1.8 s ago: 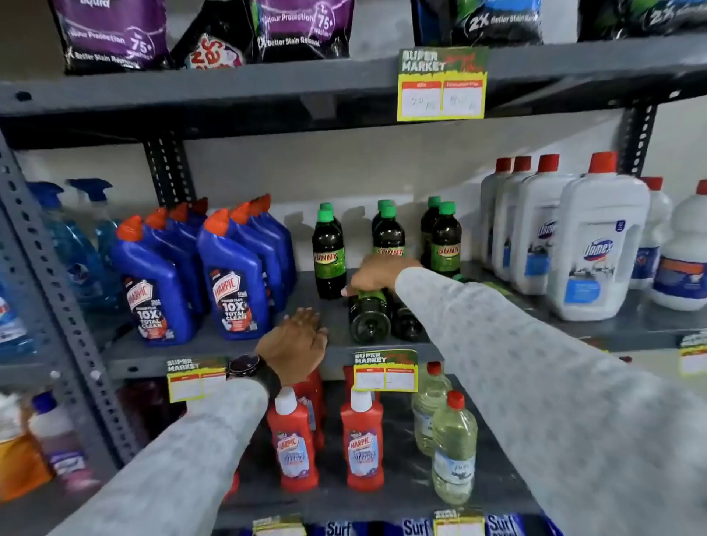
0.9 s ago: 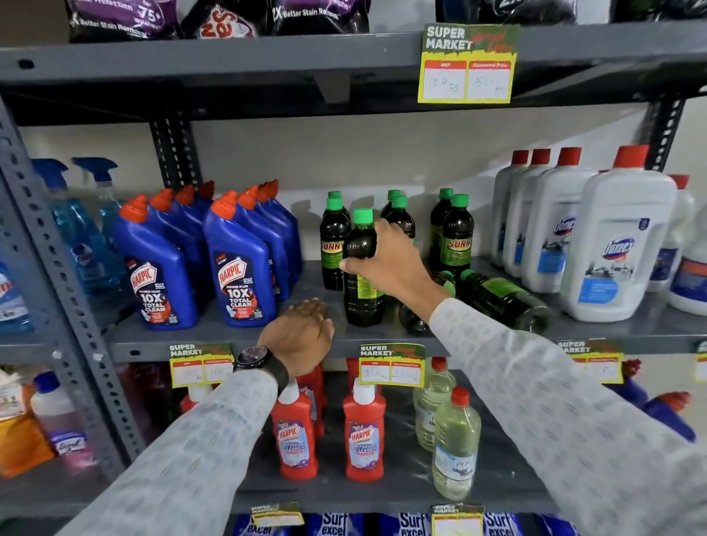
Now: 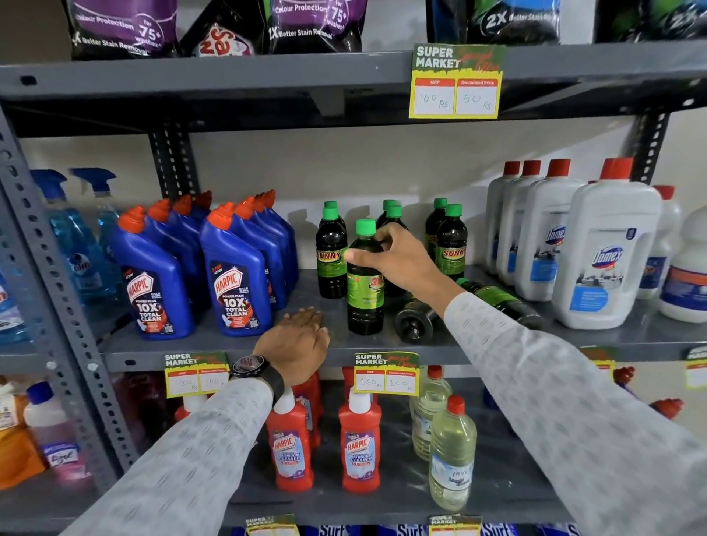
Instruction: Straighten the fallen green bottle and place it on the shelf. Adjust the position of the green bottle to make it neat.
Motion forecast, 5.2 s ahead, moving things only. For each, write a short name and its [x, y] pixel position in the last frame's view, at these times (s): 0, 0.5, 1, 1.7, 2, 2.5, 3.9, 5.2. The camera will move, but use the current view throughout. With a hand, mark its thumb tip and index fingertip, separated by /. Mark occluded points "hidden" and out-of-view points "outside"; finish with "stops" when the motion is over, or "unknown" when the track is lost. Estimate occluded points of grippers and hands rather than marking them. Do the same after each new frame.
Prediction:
dark Sunny bottle with green cap: [416, 318] [416, 318] [416, 318] [437, 269] [438, 267] [428, 277] stops
dark Sunny bottle with green cap: [500, 303] [500, 303] [500, 303] [500, 303] [500, 303] [500, 303] [500, 303] [515, 317]
right hand: [346, 251]/[372, 238] [344, 261]/[368, 240] [406, 256]/[423, 262] [417, 253]/[435, 253] [413, 282]/[447, 253] [407, 295]/[437, 262] [417, 307]/[435, 266] [476, 299]/[503, 289]

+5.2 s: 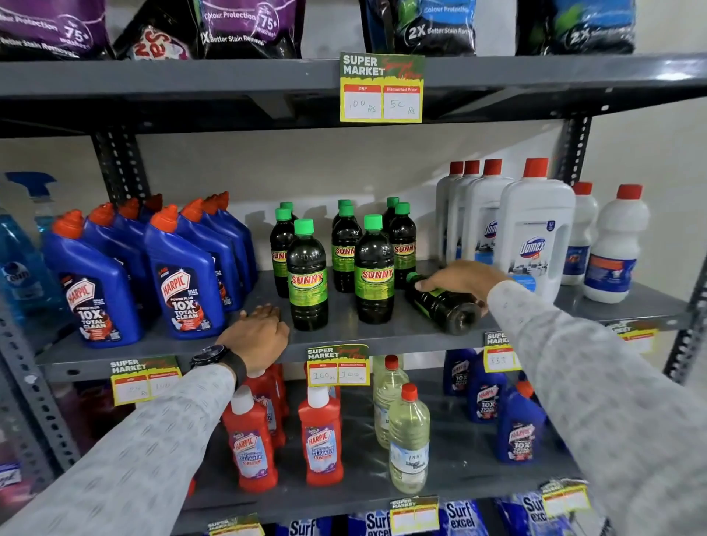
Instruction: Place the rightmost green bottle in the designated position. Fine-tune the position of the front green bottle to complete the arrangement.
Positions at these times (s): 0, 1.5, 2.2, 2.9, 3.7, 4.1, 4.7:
dark Sunny bottle with green cap: [307, 279] [307, 279] [307, 279] [307, 279] [284, 279] [279, 280] [278, 278]
dark Sunny bottle with green cap: [374, 273] [374, 273] [374, 273] [374, 273] [354, 275] stops
dark Sunny bottle with green cap: [443, 304] [449, 270] stops
left hand: [281, 321]/[275, 309] [279, 323]/[276, 308] [273, 328]/[276, 309] [291, 313]/[279, 283] [298, 320]/[280, 285] [293, 319]/[275, 283] [289, 317]/[270, 283]
right hand: [419, 291]/[446, 281] [429, 293]/[459, 267] [425, 297]/[466, 263] [420, 291]/[441, 273] [349, 309]/[370, 278] [349, 310]/[366, 279] [341, 318]/[367, 280]

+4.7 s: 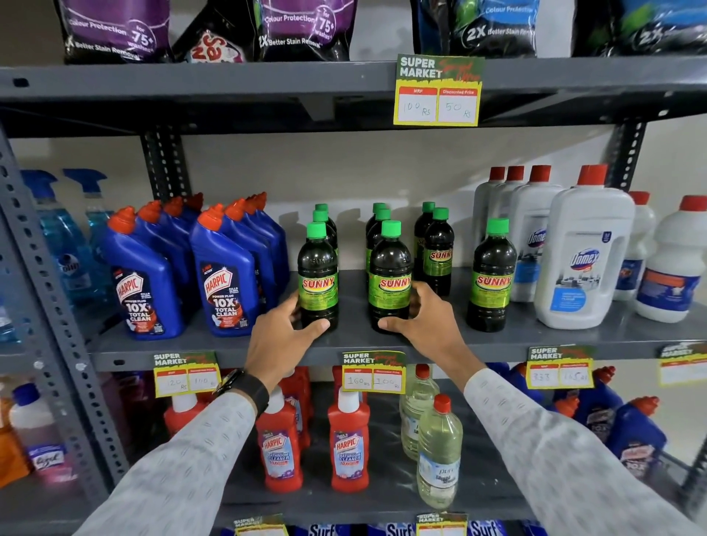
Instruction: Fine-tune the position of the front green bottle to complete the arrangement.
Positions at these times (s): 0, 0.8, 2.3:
dark Sunny bottle with green cap: [492, 277] [504, 276] [466, 280]
left hand: [327, 320]/[309, 285] [317, 334]/[303, 335] [308, 334]/[296, 334]
right hand: [378, 323]/[404, 286] [490, 299]/[516, 275] [453, 317]/[473, 290]

